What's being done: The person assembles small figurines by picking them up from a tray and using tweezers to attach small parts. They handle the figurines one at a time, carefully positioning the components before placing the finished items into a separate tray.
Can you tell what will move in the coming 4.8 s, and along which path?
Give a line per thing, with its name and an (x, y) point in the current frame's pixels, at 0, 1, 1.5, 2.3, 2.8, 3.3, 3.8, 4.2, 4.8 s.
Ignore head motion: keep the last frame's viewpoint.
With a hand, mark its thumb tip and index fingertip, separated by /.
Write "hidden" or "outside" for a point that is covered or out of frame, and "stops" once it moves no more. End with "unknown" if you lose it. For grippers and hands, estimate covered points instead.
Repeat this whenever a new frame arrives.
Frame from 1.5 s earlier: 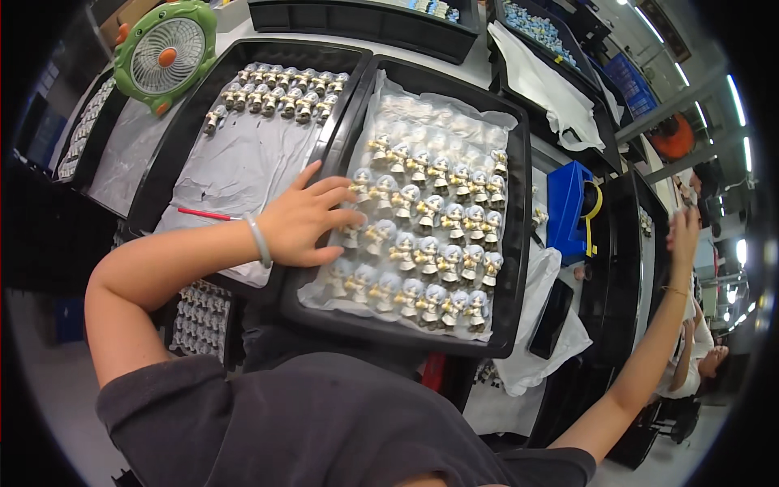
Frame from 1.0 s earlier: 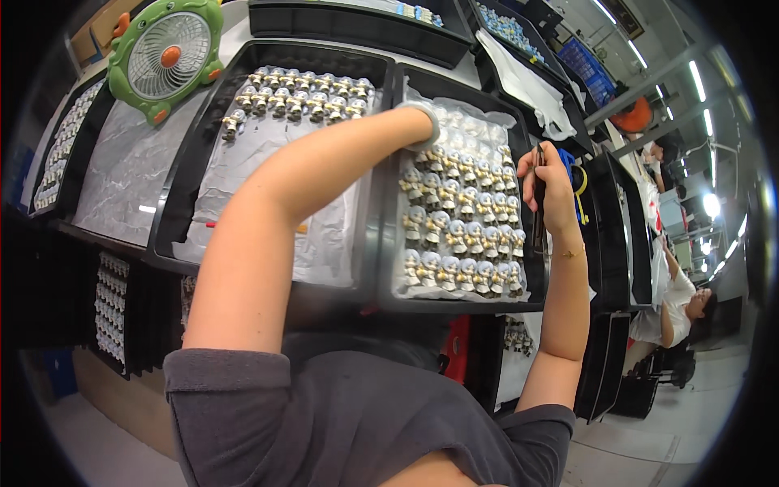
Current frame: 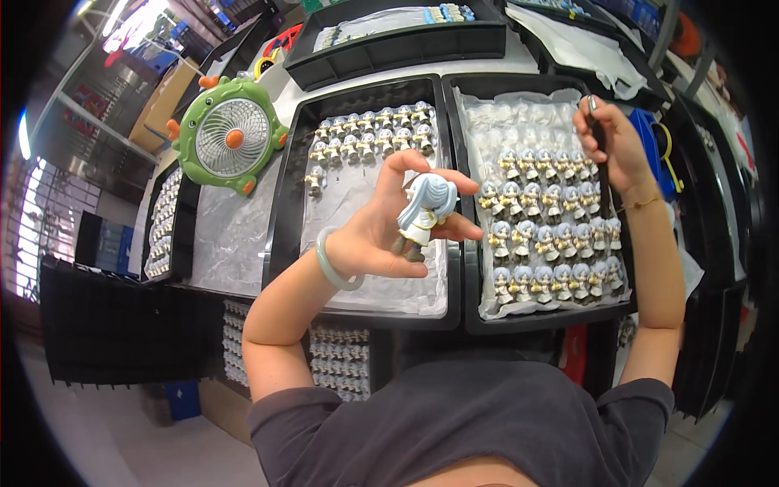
black tweezers: (596, 128) (598, 193) (590, 195) (589, 192) (588, 200) (589, 198) (587, 195) stops
blue-haired figurine: (422, 215) (349, 118) (333, 177) stops
blue-haired figurine: (509, 164) (509, 164) (509, 164) (508, 165) (430, 160) (425, 187) (431, 197) (432, 199) (343, 137)
left hand: (423, 279)/(430, 157) (368, 147)/(352, 108) (332, 198)/(330, 163) (508, 162)/(504, 150) (433, 179)/(432, 129) (429, 233)/(417, 144) (429, 235)/(430, 159) (426, 228)/(434, 167) (358, 158)/(331, 128)
right hand: (592, 109)/(588, 116) (592, 151)/(585, 152) (586, 165)/(580, 168) (583, 156)/(579, 154) (582, 169)/(579, 170) stops

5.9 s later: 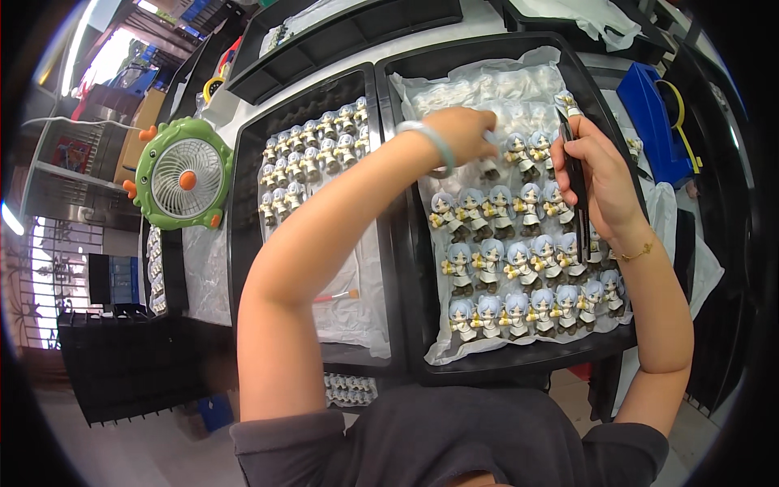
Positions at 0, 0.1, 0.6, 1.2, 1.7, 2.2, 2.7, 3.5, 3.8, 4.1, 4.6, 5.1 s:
black tweezers: (577, 183) (578, 181) (570, 202) (570, 198) (571, 197) (591, 188) (586, 178) (577, 194) (577, 192) (576, 194) (577, 196) (595, 185)
blue-haired figurine: (489, 149) (463, 137) (347, 243) (352, 239) (280, 171) (313, 192) stops
blue-haired figurine: (519, 153) (519, 153) (519, 153) (519, 153) (519, 153) (519, 153) (522, 154) (339, 255) (349, 249) (344, 243) (278, 181) (331, 187)
left hand: (493, 149)/(487, 129) (467, 137)/(468, 118) (369, 299)/(343, 191) (366, 268)/(356, 197) (302, 198)/(276, 147) (311, 218)/(307, 177) (523, 151)/(509, 134) (364, 302)/(331, 197) (370, 288)/(351, 201) (363, 270)/(350, 202) (316, 208)/(290, 156) (331, 212)/(329, 168)
right hand: (568, 140)/(563, 140) (570, 140)/(565, 140) (562, 159)/(557, 160) (563, 159)/(556, 160) (562, 157)/(558, 160) (590, 141)/(580, 145) (583, 130)/(576, 133) (571, 152)/(565, 152) (569, 151)/(564, 152) (570, 151)/(560, 154) (570, 153)/(562, 155) (595, 138)/(583, 138)

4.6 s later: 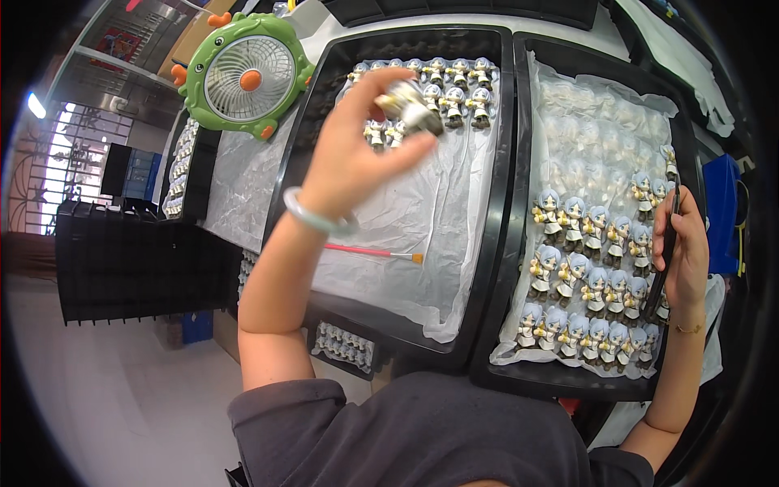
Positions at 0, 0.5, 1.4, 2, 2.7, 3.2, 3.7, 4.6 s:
black tweezers: (667, 250) (690, 250) (677, 258) (666, 253) (666, 253) (674, 258) (646, 300) (654, 280)
blue-haired figurine: (411, 107) (423, 136) stops
blue-haired figurine: (643, 192) (643, 192) (590, 143) (453, 193) (436, 143) (443, 143) stops
blue-haired figurine: (660, 194) (660, 194) (660, 194) (660, 194) (660, 194) (660, 194) (667, 195) (450, 187)
left hand: (432, 156)/(415, 85) (409, 162)/(425, 116) (588, 132)/(594, 115) (450, 252)/(460, 120) (442, 180)/(432, 110) (435, 165)/(451, 118) (663, 191)/(648, 155) (449, 243)/(461, 110)
right hand: (676, 210)/(667, 207) (704, 212)/(695, 205) (688, 220)/(682, 213) (673, 216)/(668, 213) (675, 214)/(667, 214) (683, 220)/(674, 211) (640, 288)/(642, 271) (660, 241)/(654, 231)

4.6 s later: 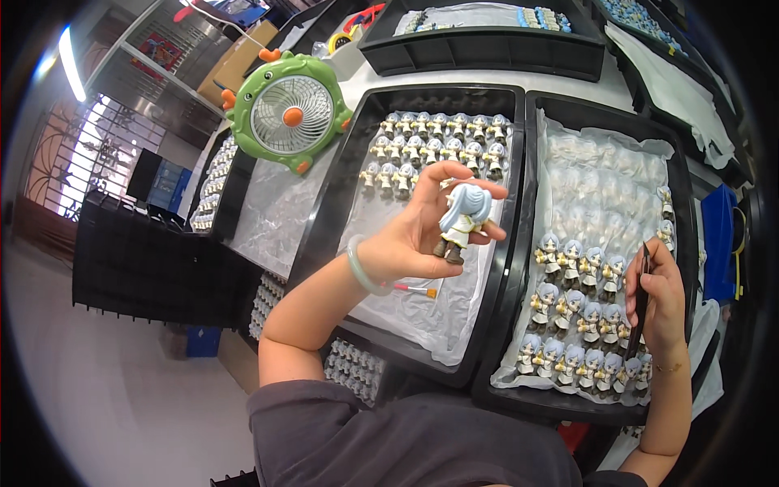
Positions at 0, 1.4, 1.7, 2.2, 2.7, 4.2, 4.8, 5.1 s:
black tweezers: (640, 307) (643, 312) (638, 319) (614, 305) (608, 292) (646, 304) stops
blue-haired figurine: (463, 222) (492, 189) (485, 194) stops
blue-haired figurine: (666, 234) (666, 234) (666, 234) (672, 208) (659, 190) (418, 229) (430, 225) (430, 234)
left hand: (460, 271)/(476, 165) (505, 181)/(519, 137) (649, 231)/(657, 197) (662, 201)/(656, 180) (650, 193)/(647, 172) (454, 271)/(462, 181) (455, 242)/(469, 187) (453, 241)/(469, 193)
right hand: (644, 271)/(641, 264) (647, 282)/(645, 272) (645, 294)/(641, 275) (605, 282)/(605, 268) (602, 267)/(598, 254) (654, 273)/(652, 270) stops

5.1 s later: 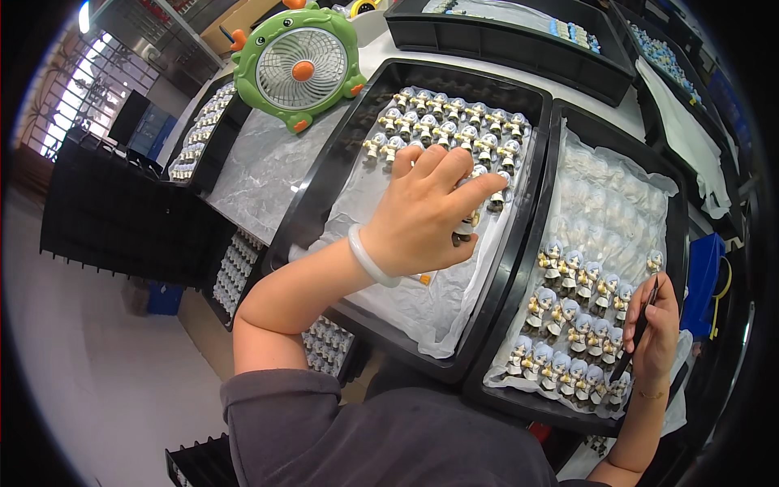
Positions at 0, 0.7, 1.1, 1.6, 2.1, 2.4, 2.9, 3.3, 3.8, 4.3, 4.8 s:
black tweezers: (638, 329) (625, 337) (625, 336) (643, 314) (644, 310) (637, 312) (639, 318) (706, 339) (618, 476) (636, 461) (682, 409)
blue-haired figurine: (466, 219) (538, 221) (685, 315) (671, 304) (658, 302) (655, 303) (658, 306) (746, 300) (629, 469) hidden hidden
left hand: (468, 230)/(500, 184) (496, 242)/(519, 177) (594, 312)/(646, 274) (586, 322)/(640, 295) (585, 323)/(624, 306) (581, 321)/(617, 307) (580, 319)/(626, 295) (595, 306)/(627, 226) (551, 277)/(583, 261) (559, 229)/(570, 214) (547, 250)/(550, 233)
right hand: (652, 299)/(647, 296) (632, 308)/(629, 291) (617, 308)/(613, 278) (618, 321)/(615, 293) (626, 312)/(617, 298) (615, 322)/(612, 300) (614, 328)/(617, 296) (729, 330)/(722, 296) (621, 463)/(624, 465) (621, 466)/(622, 465) (717, 387)/(708, 378)

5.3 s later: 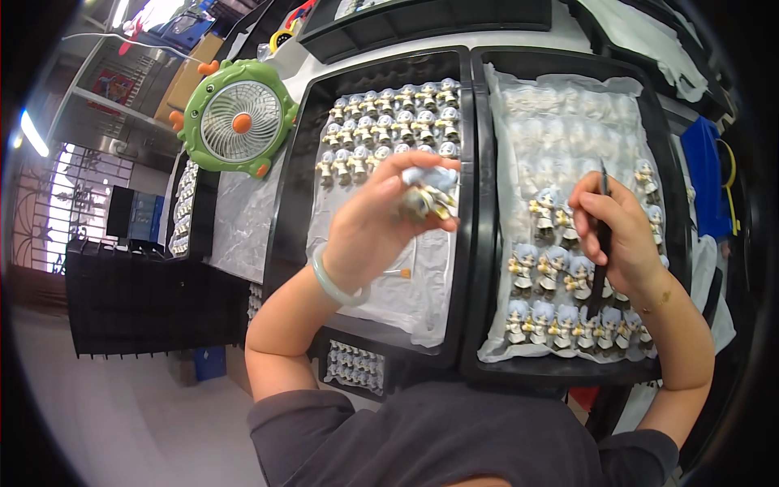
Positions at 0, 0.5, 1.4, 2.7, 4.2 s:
blue-haired figurine: (428, 195) (442, 216) (447, 226) (434, 210) (438, 211)
left hand: (399, 180)/(435, 155) (446, 258)/(451, 171) (443, 257)/(450, 185) (431, 229)/(452, 175) (442, 228)/(453, 173)

